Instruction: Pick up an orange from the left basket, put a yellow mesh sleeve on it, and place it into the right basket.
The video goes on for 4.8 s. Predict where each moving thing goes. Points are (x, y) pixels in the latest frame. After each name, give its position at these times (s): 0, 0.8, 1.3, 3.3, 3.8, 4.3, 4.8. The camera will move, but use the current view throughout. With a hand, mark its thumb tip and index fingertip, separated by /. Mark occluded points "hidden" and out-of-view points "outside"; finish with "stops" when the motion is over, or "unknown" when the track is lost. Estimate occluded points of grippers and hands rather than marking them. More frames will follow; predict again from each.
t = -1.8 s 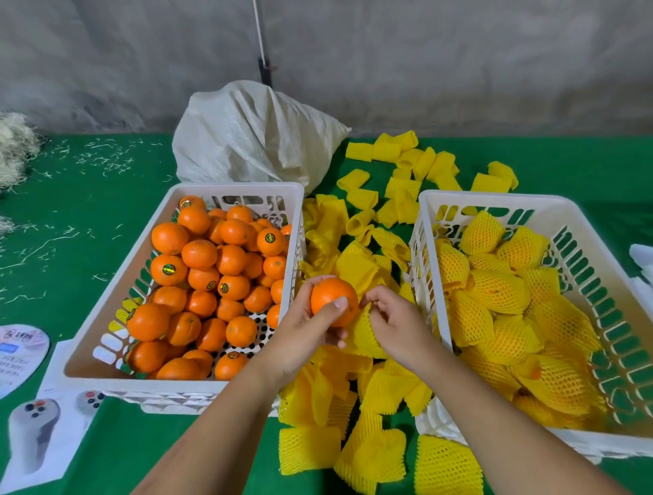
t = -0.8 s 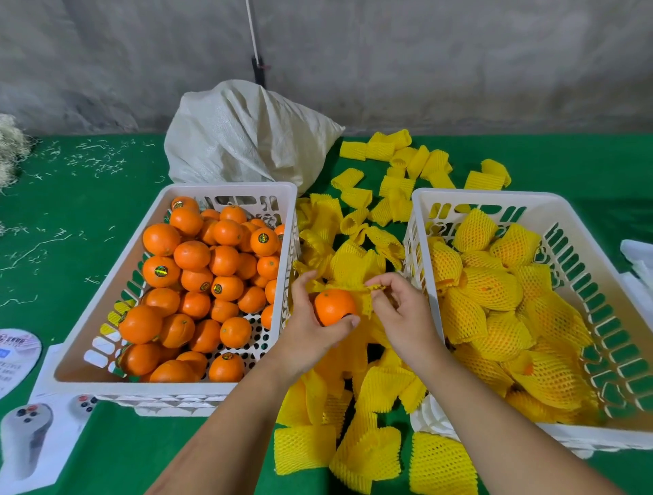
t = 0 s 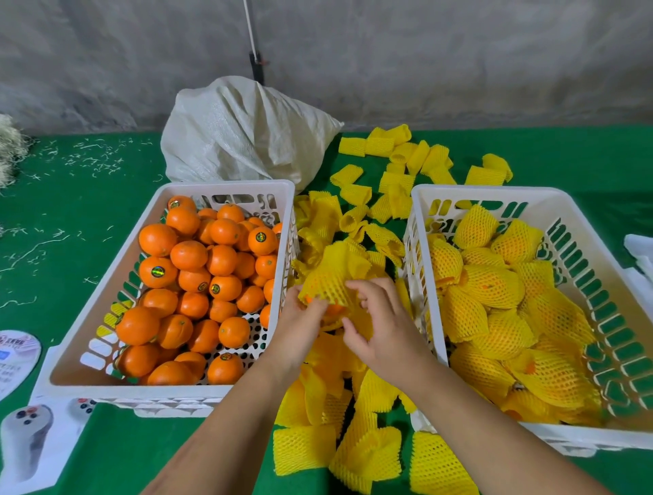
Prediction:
orange: (326, 297) (334, 295) (326, 291) (443, 231) stops
yellow mesh sleeve: (332, 281) (335, 285) (328, 286) (443, 231) stops
orange: (225, 369) (225, 369) (225, 369) (233, 372) (271, 271) (338, 309) (340, 315)
left hand: (329, 296)/(322, 281) (335, 300)/(324, 271) (334, 296)/(315, 274) (238, 371)/(237, 351) (295, 279)/(260, 243) (355, 328)/(342, 285) (352, 333)/(350, 288)
right hand: (345, 317)/(346, 282) (342, 315)/(358, 282) (357, 304)/(351, 293) (362, 354)/(349, 310) (361, 343)/(360, 320) (354, 304)/(344, 290) (362, 308)/(345, 264)

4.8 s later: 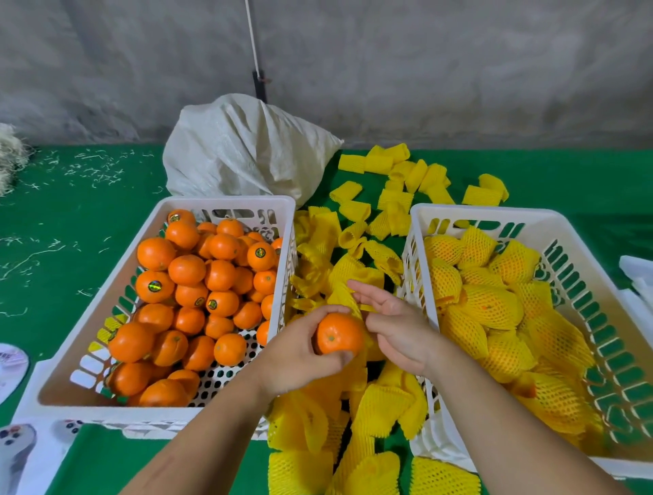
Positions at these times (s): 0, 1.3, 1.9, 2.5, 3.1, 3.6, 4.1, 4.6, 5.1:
orange: (340, 335) (339, 343) (323, 316) (316, 309) (324, 298) (327, 298) (365, 296) (484, 262) (478, 260)
yellow mesh sleeve: (365, 332) (348, 304) (351, 290) (340, 293) (331, 289) (329, 293) (365, 291) (484, 258) (478, 259)
left hand: (353, 355)/(351, 308) (351, 359)/(348, 320) (348, 329)/(319, 281) (336, 320)/(308, 283) (334, 314)/(310, 285) (339, 319)/(309, 277) (355, 354)/(336, 284) (297, 374)/(298, 369) (333, 308)/(338, 287)
right hand: (362, 327)/(346, 282) (343, 324)/(343, 308) (347, 323)/(359, 322) (354, 334)/(352, 325) (365, 322)/(360, 314) (357, 328)/(352, 320) (347, 300)/(371, 268) (460, 245)/(495, 268) (340, 315)/(349, 296)

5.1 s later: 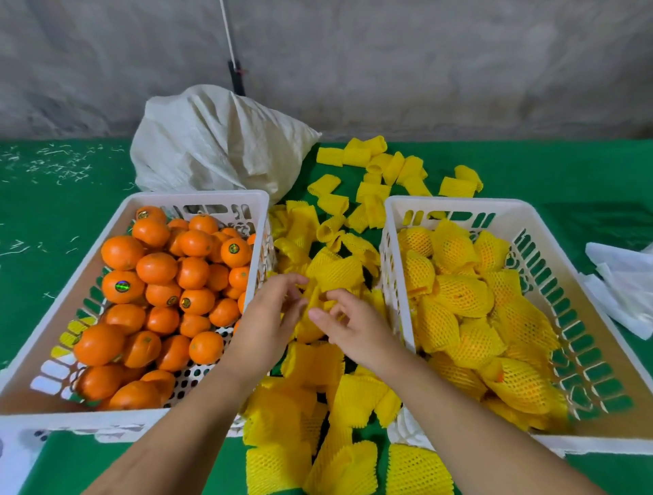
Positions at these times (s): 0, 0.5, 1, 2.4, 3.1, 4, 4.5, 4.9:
orange: (235, 252) (235, 252) (223, 241) (305, 323) (302, 294) (320, 301) (393, 264) (479, 266)
yellow mesh sleeve: (311, 311) (298, 301) (312, 277) (311, 303) (306, 285) (318, 294) (393, 261) (477, 264)
orange: (206, 347) (206, 347) (206, 347) (206, 347) (206, 347) (206, 347) (212, 355) (216, 360)
left hand: (304, 303)/(308, 282) (255, 270)/(253, 257) (224, 264)/(235, 233) (325, 317)/(307, 286) (316, 308)/(296, 280) (320, 325)/(309, 278) (239, 288)/(229, 263) unknown
right hand: (309, 310)/(320, 291) (328, 309)/(320, 296) (334, 303)/(329, 284) (329, 301)/(330, 296) (323, 328)/(323, 320) (307, 321)/(331, 271) (370, 272)/(398, 253) (374, 259)/(436, 247)

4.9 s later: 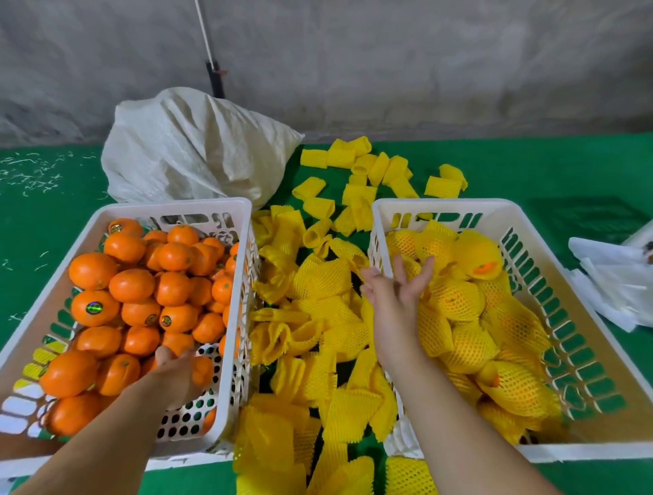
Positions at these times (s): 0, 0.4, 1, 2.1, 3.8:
orange: (201, 381) (207, 382) (242, 308) (280, 325) (282, 307)
yellow mesh sleeve: hidden (305, 378) (309, 377) (304, 313) (286, 301)
right hand: (365, 268)/(427, 252) (317, 375)/(310, 370) (324, 389)/(329, 377) (314, 314)/(307, 299) (305, 336)/(304, 315)

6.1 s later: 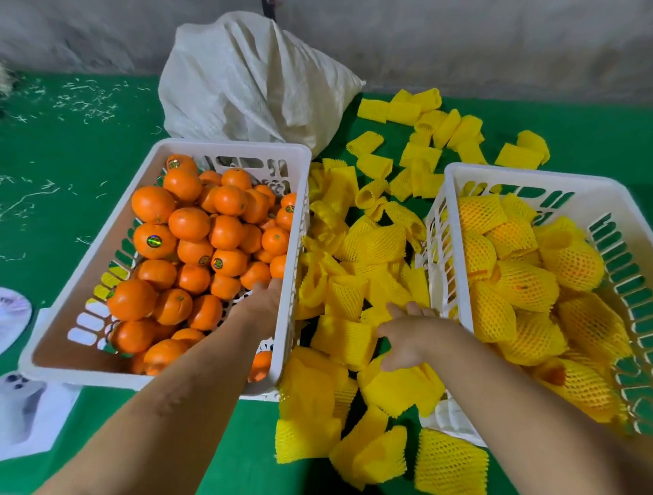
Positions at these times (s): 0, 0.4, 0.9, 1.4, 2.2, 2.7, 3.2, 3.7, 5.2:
orange: (269, 298) (295, 244) (335, 300) (337, 303) (349, 312) (340, 297) (334, 284) (339, 287) (479, 261)
yellow mesh sleeve: (383, 318) (361, 319) (364, 279) (368, 302) (366, 312) (358, 274) (348, 266) (346, 266) (480, 254)
left hand: (275, 301)/(272, 281) (317, 251)/(285, 217) (344, 298)/(342, 271) (332, 289)/(343, 283) (353, 308)/(359, 288) (350, 319)/(344, 264) (336, 294)/(336, 261) (358, 310)/(343, 262) (297, 276)/(297, 245)
right hand: (381, 369)/(378, 334) (366, 309)/(366, 292) (372, 285)/(372, 287) (372, 284)/(362, 287) (373, 285)/(368, 275) (359, 306)/(361, 292) (347, 320)/(362, 272) (363, 295)/(366, 262) (442, 271)/(515, 231)

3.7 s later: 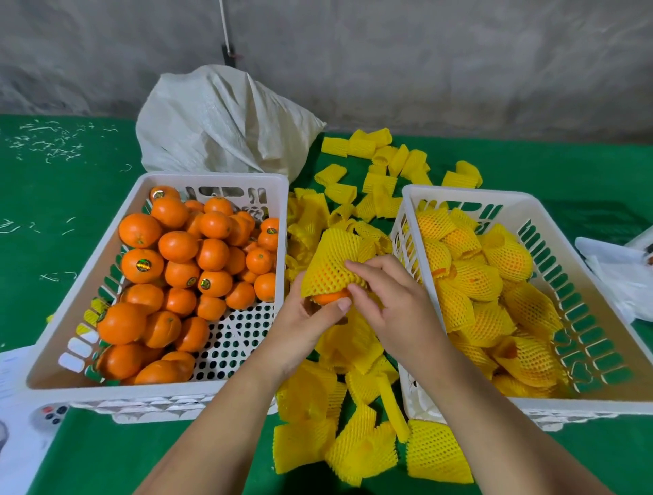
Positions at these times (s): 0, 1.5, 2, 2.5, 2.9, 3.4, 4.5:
orange: (331, 282) (438, 256) (465, 245) stops
yellow mesh sleeve: (334, 265) (438, 251) (465, 240) stops
orange: (240, 296) (240, 296) (240, 296) (240, 296) (240, 296) (239, 303) (348, 290)
yellow mesh sleeve: hidden (356, 334) (356, 334) (356, 334) (356, 334) (344, 318) (352, 322)
left hand: (348, 298)/(331, 264) (291, 280)/(289, 253) unknown
right hand: (351, 285)/(351, 259) (411, 264)/(461, 232) (415, 253)/(476, 220) (372, 321)/(374, 303) (369, 381)/(361, 360) (352, 331)/(349, 319) (369, 302)/(362, 295)

